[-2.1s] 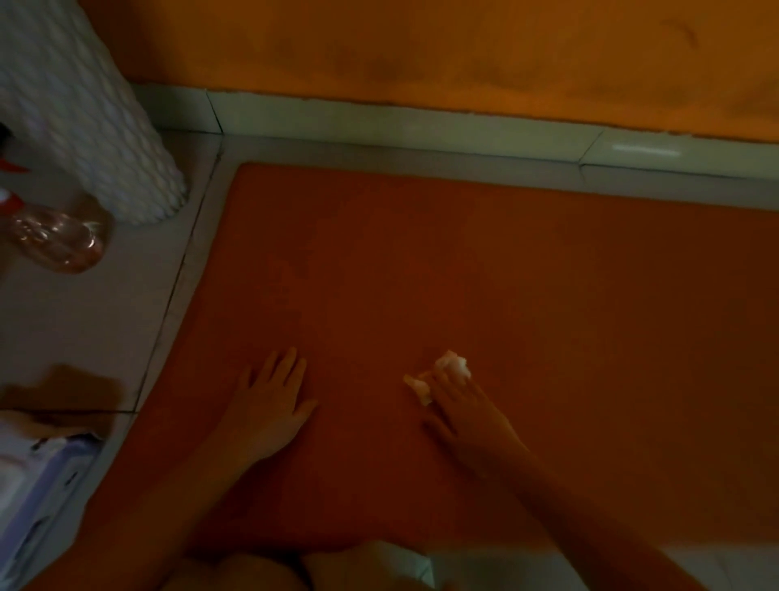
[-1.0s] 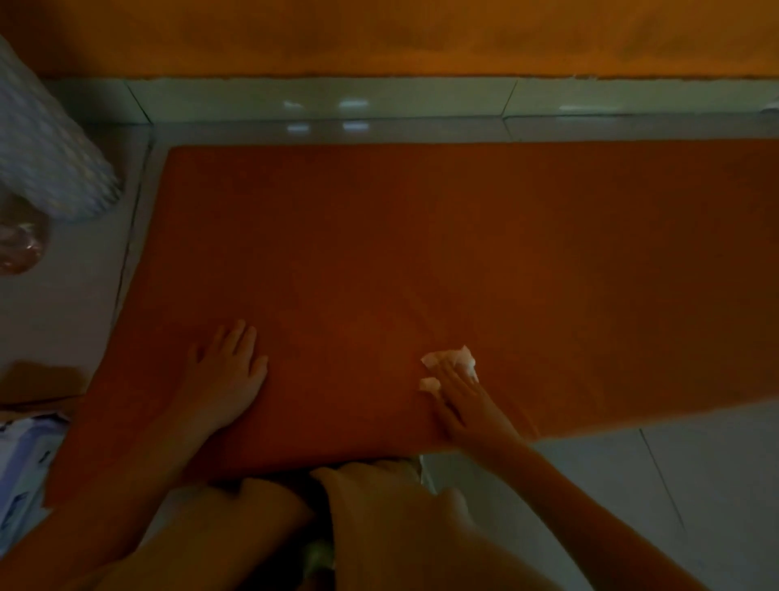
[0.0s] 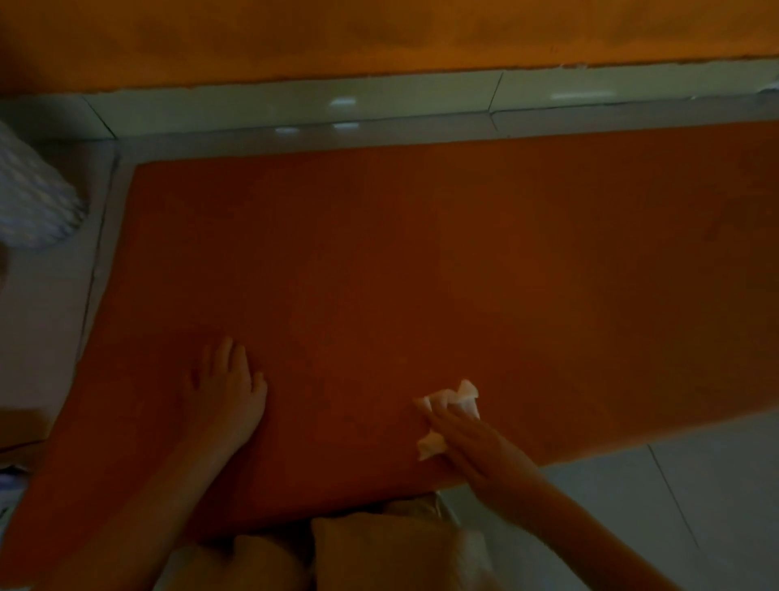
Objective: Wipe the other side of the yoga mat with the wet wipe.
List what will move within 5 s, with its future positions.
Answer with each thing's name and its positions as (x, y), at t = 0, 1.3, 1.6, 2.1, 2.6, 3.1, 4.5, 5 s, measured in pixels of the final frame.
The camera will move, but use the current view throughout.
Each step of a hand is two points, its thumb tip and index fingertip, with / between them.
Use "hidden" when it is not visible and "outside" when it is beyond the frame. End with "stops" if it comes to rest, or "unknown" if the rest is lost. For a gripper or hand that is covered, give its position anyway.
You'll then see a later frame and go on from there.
white wet wipe: (447, 416) (389, 314) (408, 262) (386, 220) (363, 177) (372, 162) (445, 305) (477, 323)
left hand: (260, 366)/(238, 338) (287, 327)/(269, 295) (289, 327)/(274, 299) (287, 295)/(266, 261) (297, 278)/(272, 242) (299, 282)/(272, 261) (328, 345)/(313, 307) (332, 354)/(311, 324)
right hand: (442, 440)/(422, 400) (369, 340)/(361, 314) (382, 277)/(385, 252) (362, 245)/(358, 215) (344, 205)/(334, 180) (356, 183)/(348, 162) (426, 336)/(415, 321) (457, 332)/(444, 322)

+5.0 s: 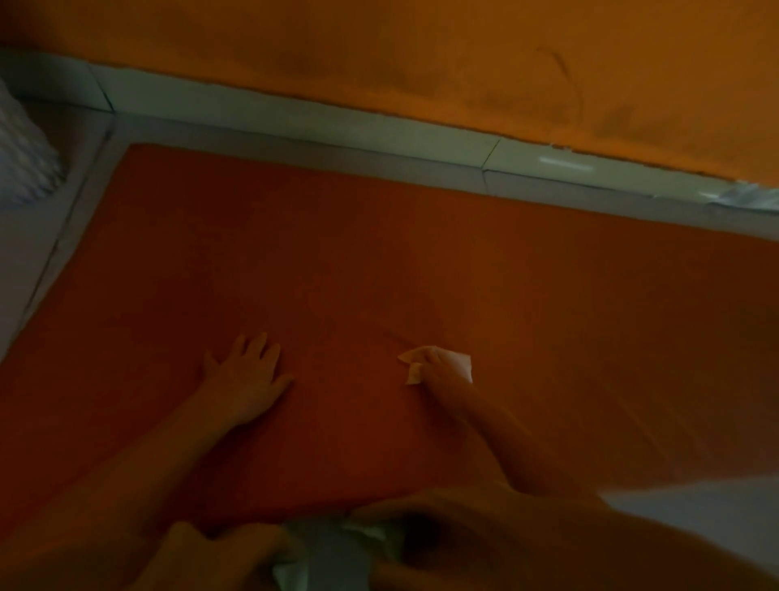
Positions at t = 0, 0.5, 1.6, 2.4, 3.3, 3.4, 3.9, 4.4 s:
white wet wipe: (437, 364) (485, 392) (482, 401) (424, 348) (433, 255) (430, 251) (413, 204) (434, 224)
left hand: (293, 372)/(278, 338) (342, 346)/(313, 317) (339, 340)/(312, 335) (343, 342)/(327, 314) (361, 310)/(336, 302) (361, 303)/(333, 302) (358, 294)/(329, 283) (358, 295)/(328, 285)
right hand: (417, 369)/(407, 357) (463, 399)/(449, 381) (472, 411)/(463, 377) (413, 359)/(399, 338) (413, 275)/(410, 243) (417, 267)/(411, 239) (404, 221)/(394, 194) (422, 241)/(416, 213)

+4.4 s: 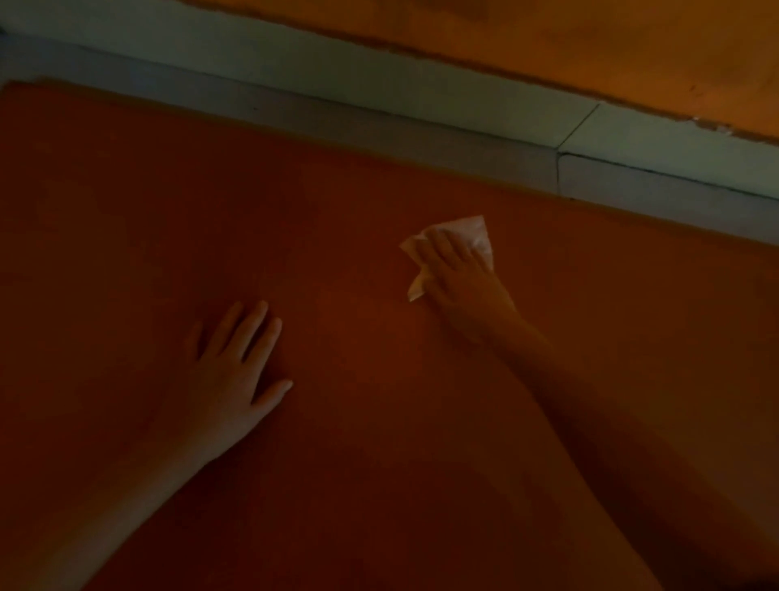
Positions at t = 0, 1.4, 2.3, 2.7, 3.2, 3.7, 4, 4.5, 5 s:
white wet wipe: (448, 252) outside outside outside outside (537, 551) (597, 446) (556, 390) (522, 372)
left hand: (293, 372)/(267, 334) (305, 540)/(302, 457) (350, 508)/(303, 455) (345, 519)/(310, 461) (417, 519)/(397, 472) (416, 509)/(405, 443) (429, 523)/(408, 443) (441, 539)/(412, 438) (441, 455)/(408, 390)
right hand: (425, 278)/(422, 231) outside/(474, 545) outside outside outside/(525, 586) (516, 581)/(492, 515) (561, 461)/(566, 415) (520, 405)/(518, 358) (492, 402)/(486, 350)

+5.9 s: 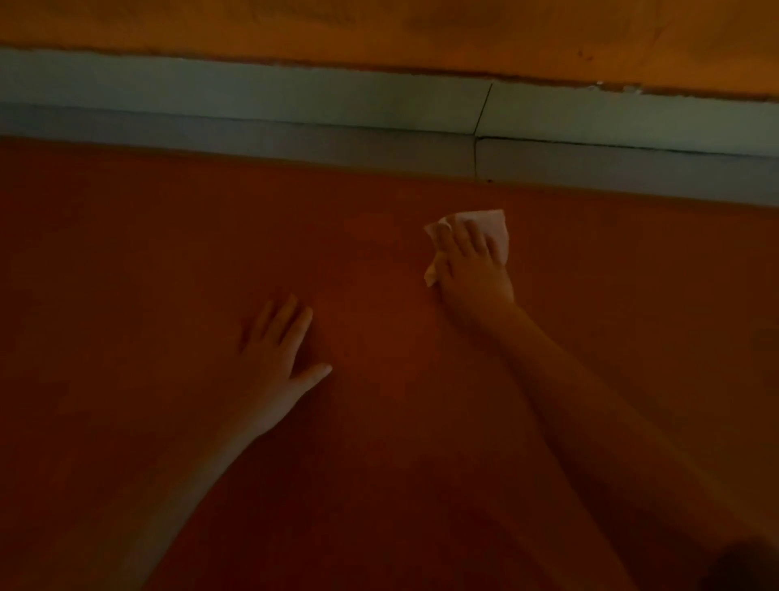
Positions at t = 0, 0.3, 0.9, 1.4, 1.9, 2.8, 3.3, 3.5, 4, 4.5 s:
white wet wipe: (467, 242) (442, 246) (542, 236) (558, 313) (575, 412) (645, 582) outside outside outside outside
left hand: (338, 362)/(306, 297) (339, 366)/(312, 317) (342, 364)/(312, 313) (333, 374)/(315, 320) (345, 465)/(344, 402) (419, 545)/(388, 470) (479, 537)/(450, 464) (490, 535)/(455, 468) (489, 534)/(458, 469) (519, 574)/(482, 466)
right hand: (440, 259)/(440, 218) (426, 278)/(408, 236) (515, 247)/(523, 209) (526, 327)/(535, 284) (542, 422)/(542, 373) outside/(588, 530) outside/(654, 557) outside outside outside/(637, 556)

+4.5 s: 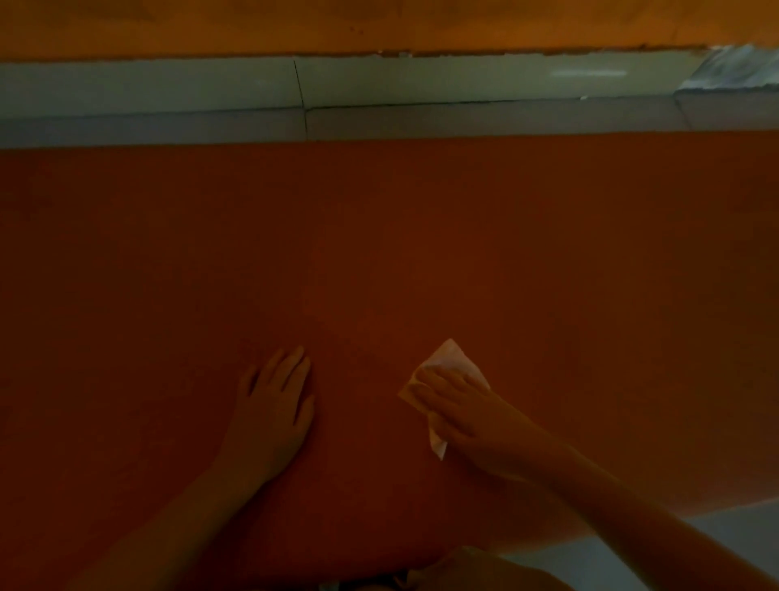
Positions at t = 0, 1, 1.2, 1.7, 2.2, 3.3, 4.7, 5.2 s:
white wet wipe: (444, 388) (423, 289) (461, 236) (440, 192) (462, 154) (480, 282) (624, 418) (645, 402)
left hand: (309, 393)/(308, 345) (327, 347)/(313, 306) (331, 338)/(314, 297) (340, 342)/(318, 271) (342, 343)/(337, 256) (361, 340)/(345, 297) (448, 373)/(415, 338) (449, 375)/(433, 335)
right hand: (427, 411)/(406, 371) (417, 317)/(396, 290) (441, 253)/(437, 222) (420, 207)/(415, 178) (441, 163)/(441, 140) (458, 301)/(448, 266) (624, 447)/(589, 386) (625, 419)/(612, 373)

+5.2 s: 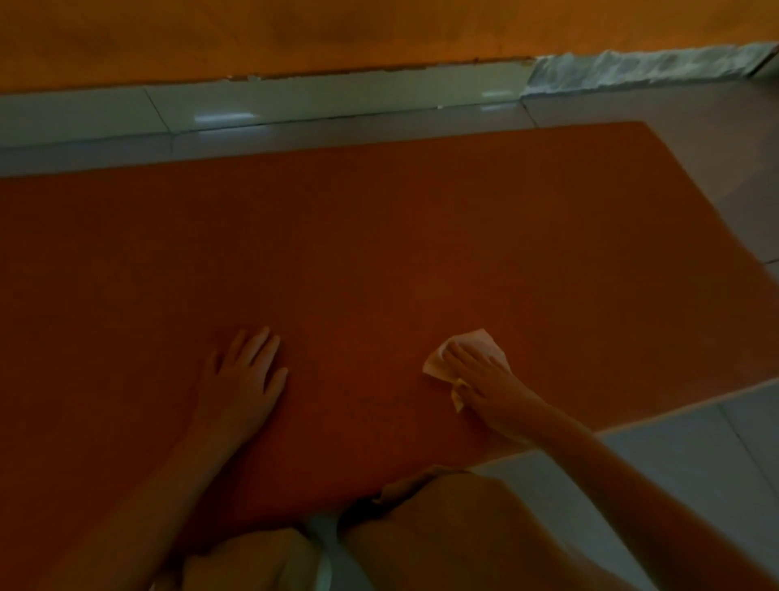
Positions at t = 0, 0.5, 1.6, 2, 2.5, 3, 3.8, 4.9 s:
white wet wipe: (466, 363) (465, 323) (405, 248) (396, 213) (381, 165) (400, 151) (413, 265) (499, 332)
left hand: (286, 361)/(278, 328) (311, 341)/(312, 313) (328, 317)/(317, 309) (324, 299)/(304, 256) (327, 302)/(302, 239) (327, 304)/(301, 240) (330, 303)/(315, 270) (343, 375)/(320, 352)
right hand: (445, 380)/(444, 342) (454, 333)/(449, 310) (385, 268)/(386, 238) (383, 228)/(382, 203) (365, 176)/(367, 155) (384, 160)/(387, 142) (414, 290)/(394, 262) (489, 345)/(475, 320)

